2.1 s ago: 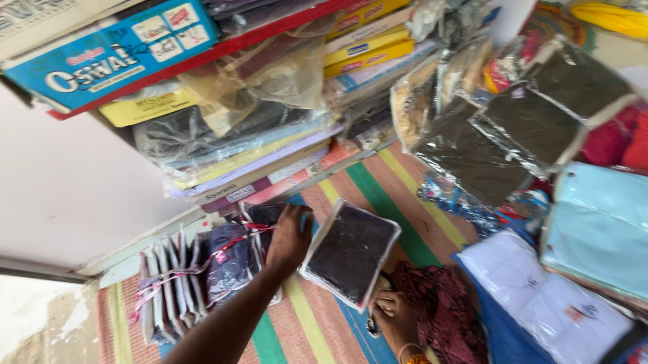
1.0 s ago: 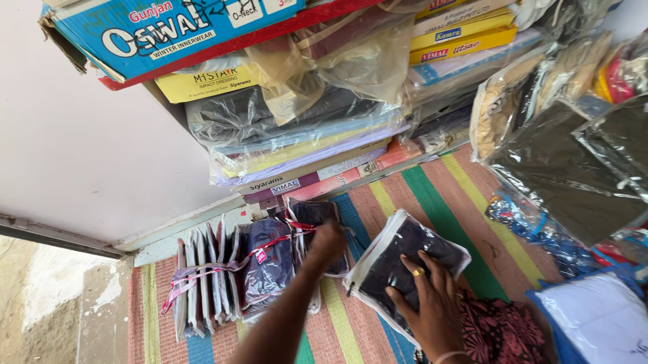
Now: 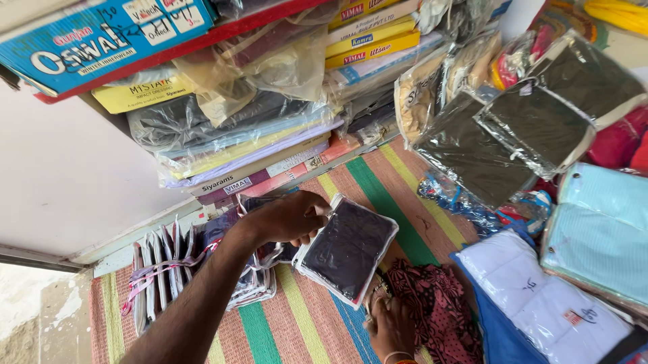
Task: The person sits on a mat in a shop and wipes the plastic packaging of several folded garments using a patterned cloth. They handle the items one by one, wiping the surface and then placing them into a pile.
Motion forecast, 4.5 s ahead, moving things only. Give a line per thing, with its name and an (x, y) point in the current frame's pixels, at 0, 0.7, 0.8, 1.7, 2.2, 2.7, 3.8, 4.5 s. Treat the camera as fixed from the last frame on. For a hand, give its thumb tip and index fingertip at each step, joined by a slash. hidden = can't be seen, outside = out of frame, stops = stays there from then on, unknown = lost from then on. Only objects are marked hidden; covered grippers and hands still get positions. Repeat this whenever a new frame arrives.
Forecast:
thin patterned cloth tie strip: (376, 290) (398, 275) (403, 282) (395, 250) (391, 240) (384, 251) (399, 249) (370, 253)
left hand: (327, 218)/(328, 208) (331, 232)/(347, 216) (334, 232)/(350, 222) (389, 236)/(390, 234) (391, 237)/(389, 249) (386, 238)/(375, 242) (378, 238)/(376, 244) (326, 184)/(338, 209)
right hand: (369, 328)/(381, 313) (403, 262)/(412, 266) (407, 264)/(418, 270) (391, 255)/(405, 262) (401, 245)/(403, 227) (380, 259)/(374, 259) (403, 250)/(398, 250) (439, 276)/(433, 282)

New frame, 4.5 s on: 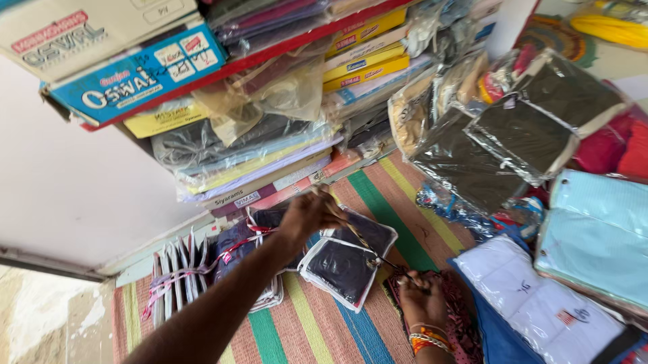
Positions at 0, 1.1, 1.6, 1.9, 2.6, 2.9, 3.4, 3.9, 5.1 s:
stack of dark garments in plastic packets: (347, 257) (347, 257) (347, 257) (356, 256) (389, 271) (390, 278) (385, 268) (383, 274) (381, 272)
thin patterned cloth tie strip: (369, 253) (371, 257) (370, 261) (376, 267) (408, 259) (426, 258) (437, 264) (389, 266) (399, 246)
left hand: (324, 188)/(336, 210) (359, 216)/(365, 234) (337, 208)/(342, 216) (339, 244)/(343, 236) (411, 263)/(410, 256) (432, 256)/(429, 271) (426, 266)/(423, 263) (372, 231)/(371, 253) (406, 248)/(409, 256)
right hand: (438, 276)/(432, 282) (381, 272)/(393, 276) (389, 280)/(392, 291) (421, 277)/(416, 283) (436, 259)/(428, 255) (430, 251)/(423, 250) (431, 243)/(426, 245) (422, 246)/(423, 248) (444, 235)/(442, 244)

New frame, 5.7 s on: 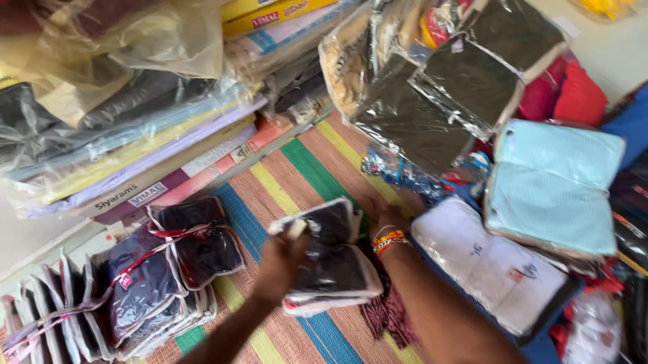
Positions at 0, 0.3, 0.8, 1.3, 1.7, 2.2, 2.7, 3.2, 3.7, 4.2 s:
stack of dark garments in plastic packets: (326, 257) (328, 250) (339, 254) (343, 245) (331, 236) (330, 229) (329, 232) (333, 236) stops
thin patterned cloth tie strip: (319, 243) (319, 238) (343, 210) (349, 189) (341, 186) (351, 203) (355, 205) (368, 224) (358, 224) (346, 226)
left hand: (306, 237)/(307, 230) (283, 195)/(283, 222) (361, 221)/(358, 226) (343, 241)/(350, 232) (321, 223)/(321, 213) (353, 237)/(353, 231) (354, 241)/(352, 232) (362, 252)/(364, 243) (370, 250)/(363, 253) (357, 241)/(358, 258)
right hand: (366, 200)/(384, 203) (347, 243)/(361, 242) (330, 244)/(343, 245) (347, 230)/(357, 240) (327, 219)/(333, 230) (354, 235)/(361, 243) (356, 237)/(365, 244) (375, 212)/(383, 232) (345, 208)/(367, 214) (367, 211)/(371, 205)

